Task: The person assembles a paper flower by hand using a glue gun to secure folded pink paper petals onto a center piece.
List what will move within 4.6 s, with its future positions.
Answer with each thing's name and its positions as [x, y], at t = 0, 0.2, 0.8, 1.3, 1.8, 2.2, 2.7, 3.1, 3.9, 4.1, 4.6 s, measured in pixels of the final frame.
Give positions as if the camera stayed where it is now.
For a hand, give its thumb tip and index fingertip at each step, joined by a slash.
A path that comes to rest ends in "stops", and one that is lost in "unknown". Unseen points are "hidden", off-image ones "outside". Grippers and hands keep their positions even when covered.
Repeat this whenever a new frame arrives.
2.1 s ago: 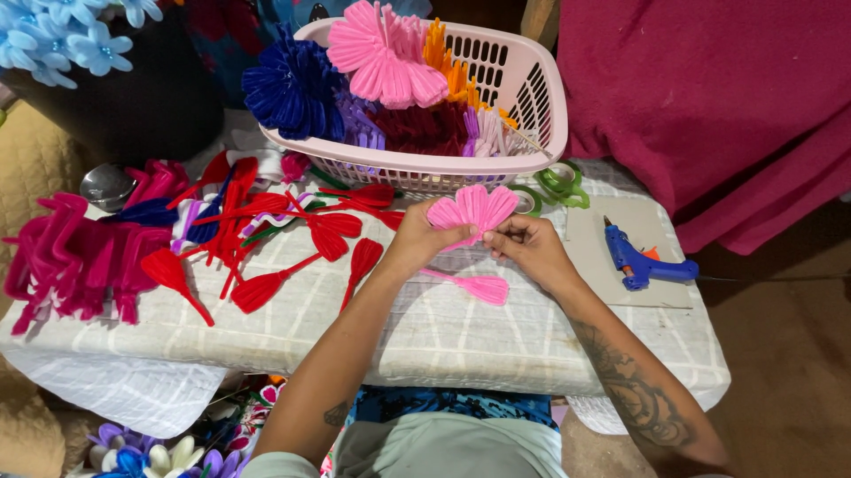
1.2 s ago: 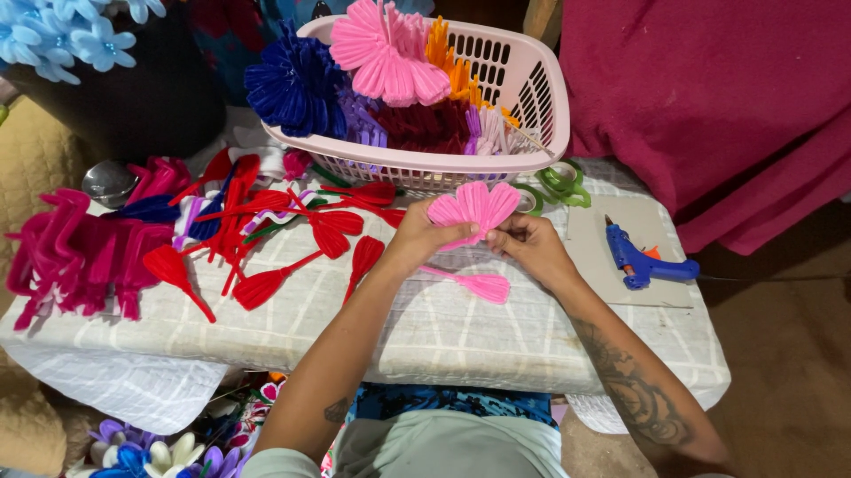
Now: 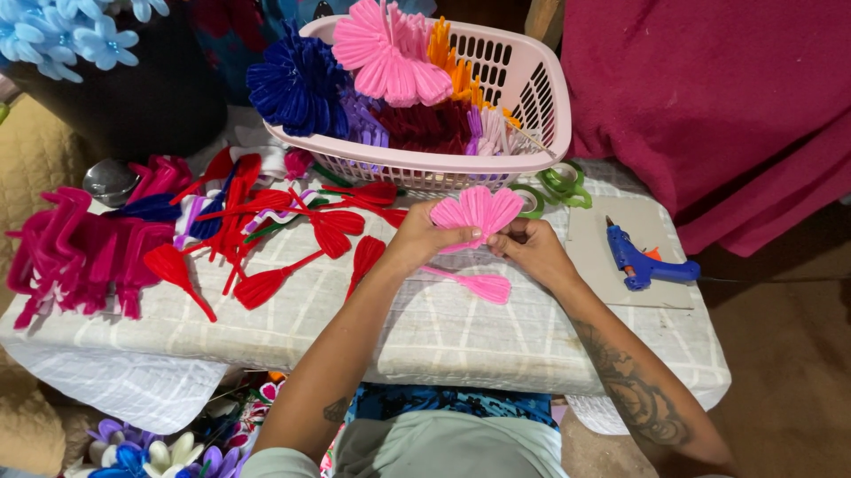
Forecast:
right hand: [485, 237]/[492, 240] [485, 237]/[491, 241] [489, 233]/[496, 218] [487, 234]/[493, 219] [486, 234]/[493, 216] [485, 241]/[492, 211] [486, 242]/[494, 214] [487, 242]/[495, 214] [487, 240]/[494, 214] [489, 236]/[497, 223] [490, 236]/[491, 228]

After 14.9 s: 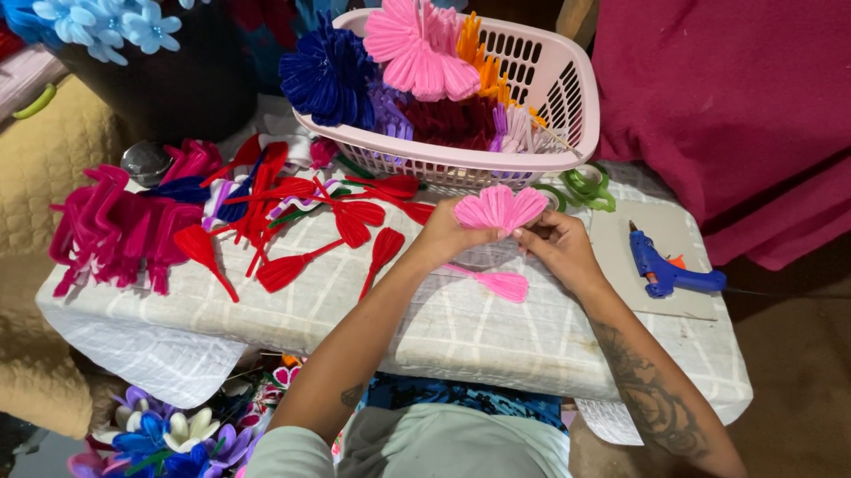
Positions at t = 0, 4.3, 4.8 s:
pink fan-shaped petal flower: [501, 210] [520, 211] [519, 212]
right hand: [512, 232]/[518, 228] [543, 216]/[542, 215] [542, 218]/[542, 217]

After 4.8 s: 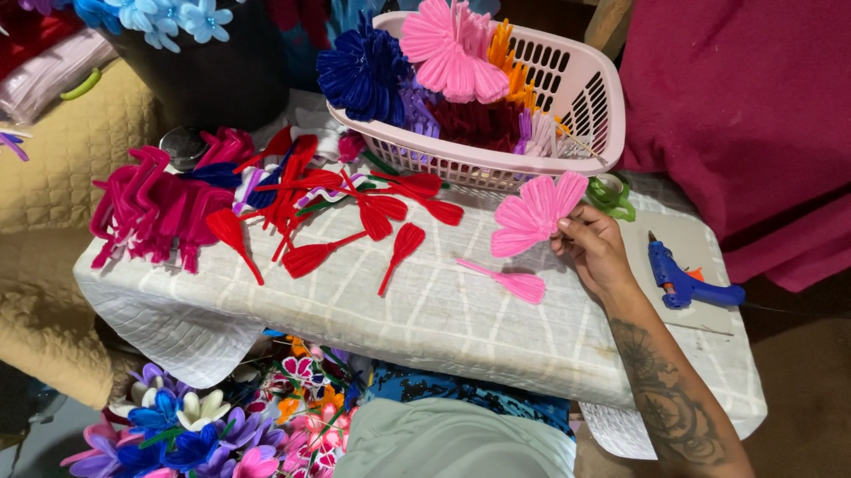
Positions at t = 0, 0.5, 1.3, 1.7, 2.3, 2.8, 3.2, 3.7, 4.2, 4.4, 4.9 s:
right hand: [561, 221]/[561, 220] [559, 222]/[560, 223] [569, 221]/[569, 220] [553, 228]/[555, 226] [544, 233]/[547, 230] [545, 234]/[549, 233] [543, 236]/[548, 235] [543, 236]/[547, 234] [547, 227]/[551, 225] [543, 228]/[547, 228] [550, 231]/[550, 219]

